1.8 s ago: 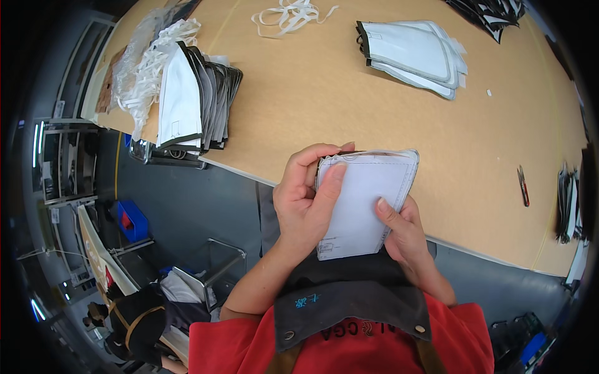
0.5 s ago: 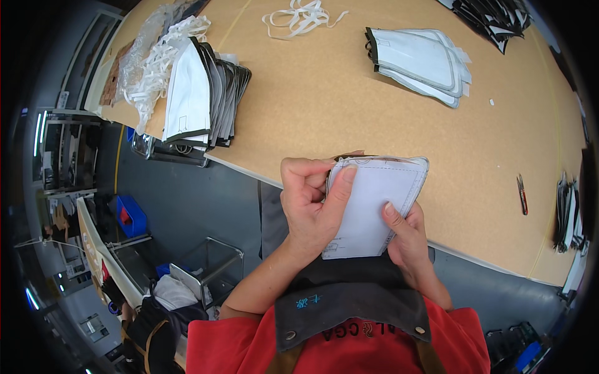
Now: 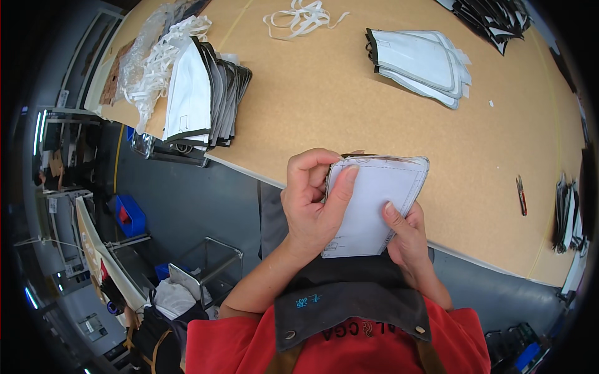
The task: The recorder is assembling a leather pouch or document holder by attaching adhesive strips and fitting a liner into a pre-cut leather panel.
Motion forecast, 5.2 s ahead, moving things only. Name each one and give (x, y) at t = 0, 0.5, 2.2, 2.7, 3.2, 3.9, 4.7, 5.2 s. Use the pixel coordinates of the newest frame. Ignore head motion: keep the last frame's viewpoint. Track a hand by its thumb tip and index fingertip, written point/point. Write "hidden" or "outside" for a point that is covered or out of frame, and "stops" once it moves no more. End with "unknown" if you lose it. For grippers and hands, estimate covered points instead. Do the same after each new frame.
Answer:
dark leather panel with white liner: (370, 206) (370, 206) (391, 226) (392, 225) (348, 199) (358, 217) (361, 221) (360, 228)
left hand: (352, 174)/(332, 154) (351, 174)/(324, 155) (355, 233)/(347, 216) (356, 228)/(338, 212) (334, 199)/(340, 184) (342, 218)/(345, 200) (342, 223)/(344, 204) (344, 226)/(346, 205)

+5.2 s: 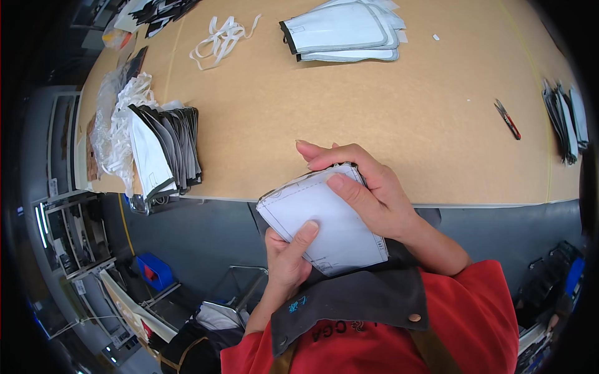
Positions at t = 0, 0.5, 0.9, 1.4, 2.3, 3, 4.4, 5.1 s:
dark leather panel with white liner: (326, 220) (323, 216) (307, 208) (304, 239) (306, 241) (304, 251) (298, 261) (297, 257)
left hand: (313, 222)/(312, 201) (305, 223)/(304, 200) (289, 215)/(286, 193) (292, 217)/(284, 189) (294, 221)/(284, 201) (296, 239)/(278, 219) (286, 257)/(255, 233) (281, 250)/(255, 223)
right hand: (334, 179)/(313, 165) (324, 185)/(323, 122) (325, 205)/(316, 166) (325, 234)/(322, 209) (327, 236)/(325, 216) (327, 254)/(322, 226) (319, 255)/(305, 237) (318, 253)/(307, 227)

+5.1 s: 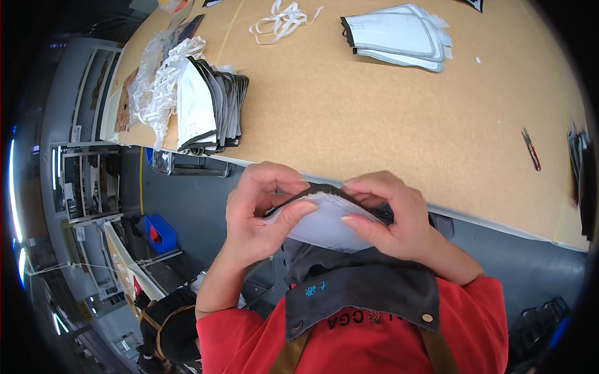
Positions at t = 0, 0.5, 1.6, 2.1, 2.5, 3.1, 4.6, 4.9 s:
dark leather panel with white liner: (327, 219) (364, 224) (365, 211) (356, 211) (345, 212) (333, 223) (326, 231) (327, 147)
left hand: (313, 209)/(295, 177) (362, 229)/(348, 210) (353, 217)/(345, 198) (343, 206)/(334, 183) (337, 200)/(336, 173) (322, 253)/(326, 273) (297, 251)/(291, 260) (282, 220)/(189, 176)
right hand: (346, 220)/(344, 190) (385, 223)/(386, 211) (389, 206)/(388, 203) (380, 202)/(380, 183) (361, 204)/(356, 182) (357, 228)/(342, 217) (348, 232)/(332, 209) (371, 184)/(355, 139)

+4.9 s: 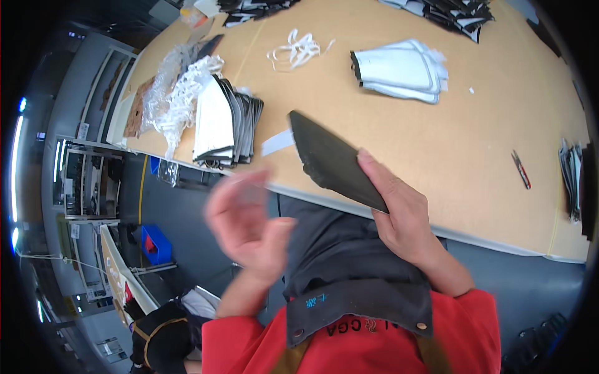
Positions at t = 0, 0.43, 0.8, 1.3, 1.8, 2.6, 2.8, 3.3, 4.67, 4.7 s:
dark leather panel with white liner: (338, 165) (357, 141) (371, 160) (377, 165) (380, 171) (387, 168) (390, 172) (391, 179) stops
small white chalk-like piece: (471, 90) (471, 90) (471, 90) (471, 90) (475, 94) (396, 113) (368, 128) (360, 138) stops
left hand: (299, 220)/(223, 173) (356, 167)/(344, 143) (356, 176)/(351, 153) (357, 170)/(356, 156) (353, 159)/(348, 143) (361, 157)/(368, 143) (369, 162)/(376, 143) (376, 167)/(381, 145) (379, 169)/(373, 140) (379, 170)/(373, 140)
right hand: (374, 201)/(362, 159) (375, 185)/(369, 151) (443, 340)/(451, 347) (390, 333)/(376, 341) (477, 96)/(482, 95) (403, 113)/(403, 113) (380, 127)/(385, 129) (370, 140)/(387, 139) stops

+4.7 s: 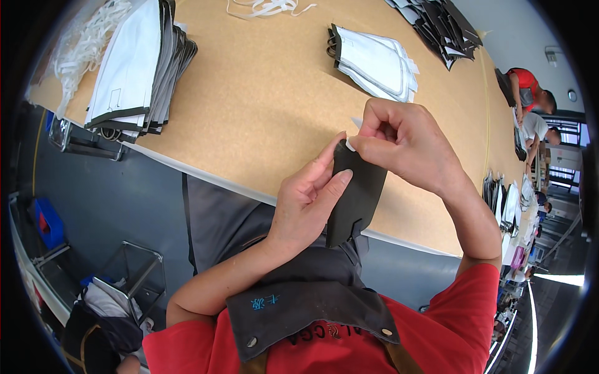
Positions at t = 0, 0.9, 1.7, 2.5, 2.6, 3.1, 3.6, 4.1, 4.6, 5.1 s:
dark leather panel with white liner: (356, 192) (353, 190) (325, 189) (333, 217) (332, 220) (331, 223) (330, 220) (329, 219) (327, 217) (325, 186)
small white chalk-like piece: (350, 144) (353, 147) (419, 160) (445, 210) (445, 213) (440, 218) (432, 226) (431, 216) (426, 215) (413, 160)
left hand: (348, 178)/(340, 137) (343, 175)/(336, 136) (291, 199)/(292, 171) (303, 238)/(306, 218) (304, 242)/(306, 222) (304, 244)/(305, 226) (305, 244)/(307, 222) (303, 242)/(307, 221) (301, 243)/(304, 218) (290, 194)/(293, 166)
right hand: (357, 144)/(378, 147) (363, 150)/(380, 152) (394, 158)/(402, 172) (403, 205)/(420, 216) (403, 207)/(420, 220) (401, 210)/(418, 223) (395, 220)/(412, 231) (397, 211)/(414, 224) (394, 212)/(411, 225) (405, 155)/(410, 168)

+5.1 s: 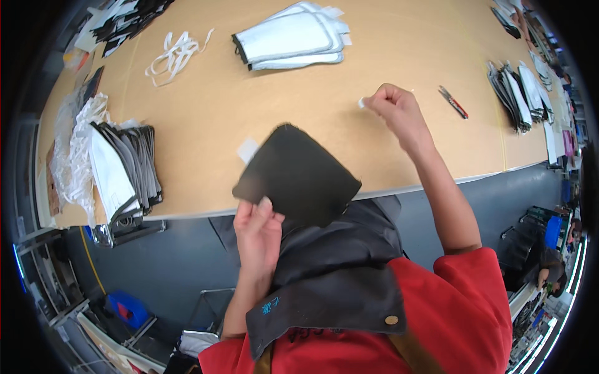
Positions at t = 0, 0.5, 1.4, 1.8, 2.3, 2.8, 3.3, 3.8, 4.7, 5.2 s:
dark leather panel with white liner: (296, 176) (264, 158) (254, 159) (274, 168) (283, 182) (292, 178) (314, 184) (315, 187) (313, 184) (273, 166)
small white chalk-like piece: (362, 103) (362, 106) (390, 118) (390, 118) (373, 106) (384, 121) (334, 175) (330, 180) (328, 180) (387, 96)
left hand: (264, 200)/(259, 174) (220, 171)/(220, 160) (209, 180)/(208, 160) (251, 199)/(237, 171) (262, 220)/(248, 195) (276, 216)/(258, 188) (296, 217)/(285, 193) (297, 216)/(290, 193) (294, 215)/(286, 190) (259, 188)/(245, 153)
right hand: (365, 100)/(379, 110) (367, 103)/(373, 110) (447, 169)/(442, 160) (524, 354)/(513, 370) (382, 106)/(382, 101) (390, 123)/(388, 116) (347, 182)/(356, 178) (343, 184)/(357, 184) (341, 184)/(360, 189) (392, 92)/(400, 103)

